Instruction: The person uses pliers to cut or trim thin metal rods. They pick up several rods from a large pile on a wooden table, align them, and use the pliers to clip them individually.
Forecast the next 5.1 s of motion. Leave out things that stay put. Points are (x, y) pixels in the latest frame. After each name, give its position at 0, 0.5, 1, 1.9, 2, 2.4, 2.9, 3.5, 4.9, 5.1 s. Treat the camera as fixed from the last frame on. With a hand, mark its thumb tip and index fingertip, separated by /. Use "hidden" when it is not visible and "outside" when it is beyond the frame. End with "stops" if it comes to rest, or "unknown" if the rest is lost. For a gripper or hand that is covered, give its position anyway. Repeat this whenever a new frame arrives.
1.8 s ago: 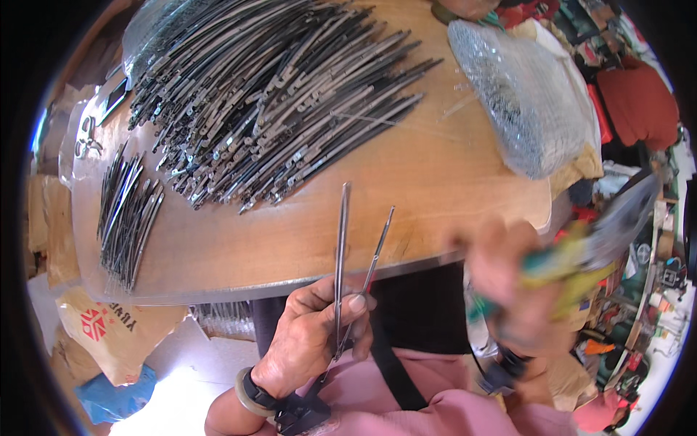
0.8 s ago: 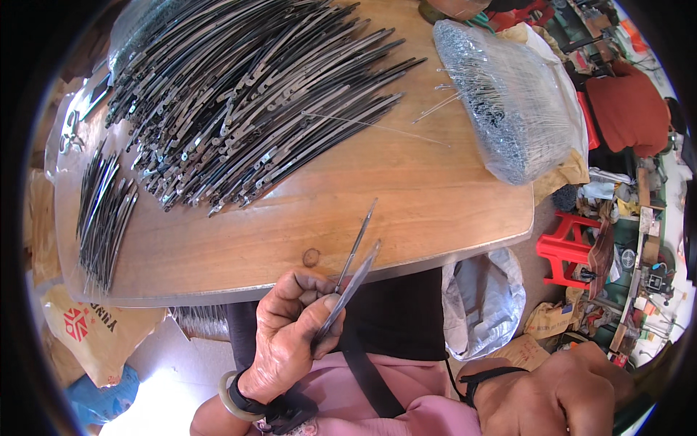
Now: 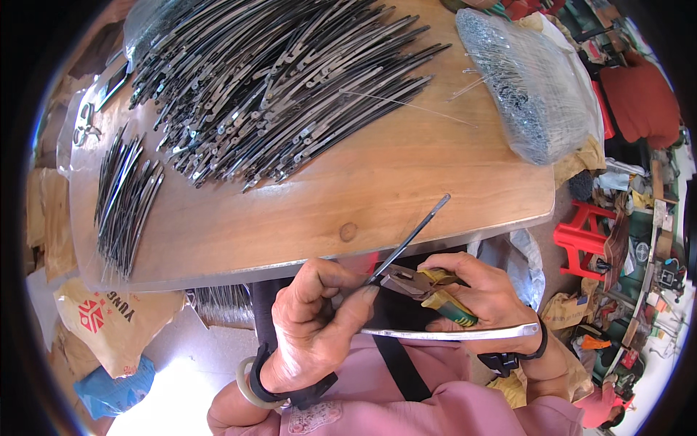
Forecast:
yellow and green pliers: (427, 292) (386, 286) (355, 278) (425, 215) (471, 190) (503, 184) (517, 184) (523, 183) (575, 218) (447, 241)
hinged metal rib: (381, 311) (342, 292) (219, 237) (187, 216) stops
hinged metal rib: hidden hidden hidden hidden hidden hidden hidden hidden (346, 248) (363, 261)
thin wire: (405, 105) (405, 105) (405, 105) (357, 209) (380, 209) (424, 205) (438, 187) (432, 203) (460, 267) (426, 283)
left hand: (368, 292)/(357, 287) (329, 282)/(317, 277) (266, 224)/(284, 225) (372, 223)/(387, 216) (356, 213)/(374, 211) (405, 212)/(418, 204) (405, 192)/(413, 184) (351, 130)/(358, 107) (372, 298)/(371, 292) (382, 319)/(380, 308)
right hand: (437, 329)/(428, 297) (407, 317)/(412, 290) (356, 312)/(354, 291) (450, 248)/(459, 223) (458, 236)/(466, 218) (473, 233)/(472, 221) (488, 226)/(482, 214) (495, 225)/(490, 214) (524, 256)/(531, 238) (472, 265)/(482, 244)

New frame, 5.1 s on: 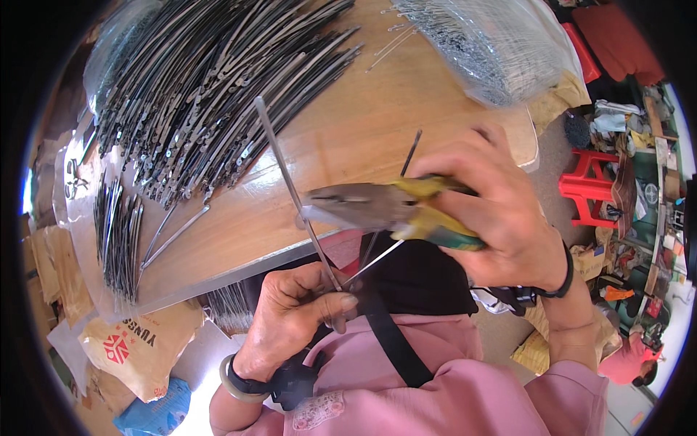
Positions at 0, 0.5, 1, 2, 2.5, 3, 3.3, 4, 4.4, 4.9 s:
yellow and green pliers: (401, 210) (359, 231) (416, 230) (344, 279) (344, 43) outside (626, 100) (552, 150) (553, 140) (373, 208)
hinged metal rib: (321, 245) (325, 278) (333, 257) (300, 287) (187, 246) (187, 243) stops
hinged metal rib: hidden hidden hidden hidden hidden hidden hidden (191, 189) (283, 218) (303, 227)
hinged metal rib: hidden hidden hidden hidden hidden hidden hidden (217, 185) (292, 197) (292, 197)
thin wire: (379, 259) (357, 277) hidden hidden hidden hidden hidden hidden hidden hidden
thin wire: hidden hidden hidden hidden hidden hidden hidden hidden (405, 228) (371, 253)
left hand: (355, 302)/(353, 290) (326, 293)/(338, 270) (346, 270)/(357, 268) (291, 283)/(275, 284) (155, 265)/(144, 256) (194, 101)/(190, 82) (171, 100)/(172, 89) (208, 283)/(225, 231) (335, 279)/(331, 260) (346, 291)/(347, 283)
right hand: (437, 233)/(441, 207) (424, 246)/(410, 227) (424, 252)/(422, 227) (393, 300)/(383, 273) (415, 71)/(396, 47) (494, 11)/(497, 0) (591, 113)/(591, 100) (571, 184)/(558, 172) (506, 200)/(506, 183) (438, 224)/(423, 200)

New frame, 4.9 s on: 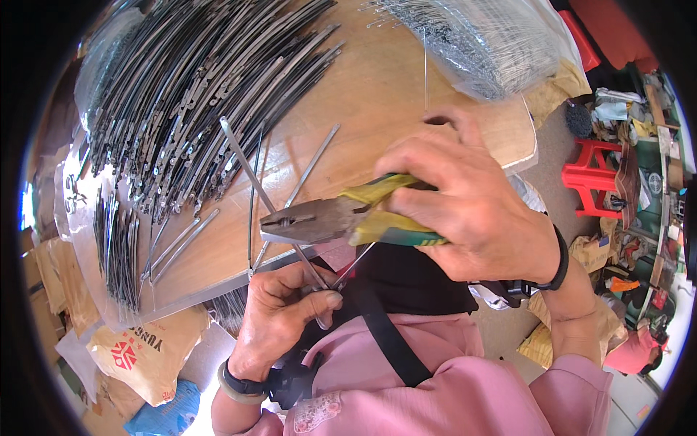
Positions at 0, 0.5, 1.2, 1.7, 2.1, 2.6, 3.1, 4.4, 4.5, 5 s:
yellow and green pliers: (357, 216) (340, 281) (416, 268) (328, 272) (384, 199) (372, 210) (448, 99) (570, 119) (553, 128) (419, 176)
hinged metal rib: (292, 234) (317, 242) (357, 293) (283, 288) (130, 248) (143, 246) hidden hidden hidden hidden
hinged metal rib: (278, 202) (278, 202) (278, 202) (278, 202) (278, 202) (278, 202) (278, 202) (276, 245) (273, 251) (296, 234)
thin wire: (357, 262) (337, 326) hidden hidden hidden hidden hidden hidden hidden hidden
thin wire: (426, 68) (426, 68) (426, 68) (426, 68) (426, 68) (426, 68) hidden (404, 230) (382, 241) (366, 258)
left hand: (337, 297)/(338, 289) (338, 301)/(350, 279) (344, 287)/(340, 282) (270, 294)/(268, 290) (152, 288)/(124, 266) (143, 285)/(133, 275) (255, 280)/(229, 252) (330, 294)/(325, 269) (321, 291)/(318, 271) (331, 292)/(333, 281)
right hand: (427, 228)/(408, 205) (406, 275)/(394, 265) (429, 299)/(415, 271) (372, 310)/(355, 276) (367, 241)/(381, 221) (374, 244)/(375, 219) (462, 117)/(462, 103) (548, 203)/(528, 177) (512, 224)/(496, 189) (384, 259)/(384, 239)

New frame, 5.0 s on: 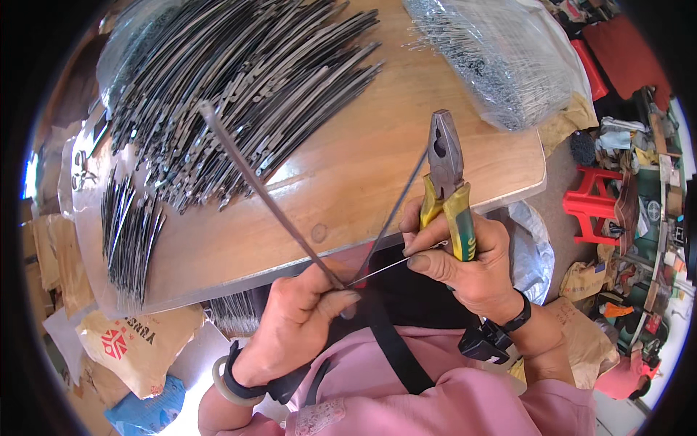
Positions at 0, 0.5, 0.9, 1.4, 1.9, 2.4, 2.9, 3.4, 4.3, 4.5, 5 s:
yellow and green pliers: (446, 194) (437, 206) (379, 240) (363, 289) (433, 271) (380, 289) (426, 64) hidden (556, 186) (534, 176) (567, 185)
hinged metal rib: (321, 240) (334, 241) (326, 247) (347, 244) (356, 287) (347, 289) (144, 244) hidden hidden hidden hidden
hinged metal rib: hidden hidden hidden hidden hidden hidden hidden hidden (309, 193) (360, 255) (310, 263)
thin wire: (392, 266) (389, 265) (377, 283) (328, 349) hidden hidden hidden hidden hidden hidden hidden
thin wire: hidden hidden hidden hidden hidden hidden hidden (547, 44) (476, 242) (458, 272) (420, 267)
left hand: (352, 298)/(354, 288) (353, 296)/(357, 289) (359, 313)/(361, 306) (339, 314)/(353, 298) (337, 289)/(346, 286) (325, 289)/(323, 290) (152, 283)/(143, 273) (272, 191)/(272, 174) (280, 241)/(280, 238) (319, 333)/(315, 295) (339, 307)/(340, 292)
right hand: (409, 268)/(411, 250) (430, 252)/(427, 231) (435, 270)/(427, 240) (417, 300)/(411, 282) (430, 294)/(430, 272) (407, 323)/(409, 295) (463, 103)/(462, 78) (588, 53)/(590, 38) (566, 215)/(558, 211) (537, 222)/(524, 217) (512, 247)/(511, 223)

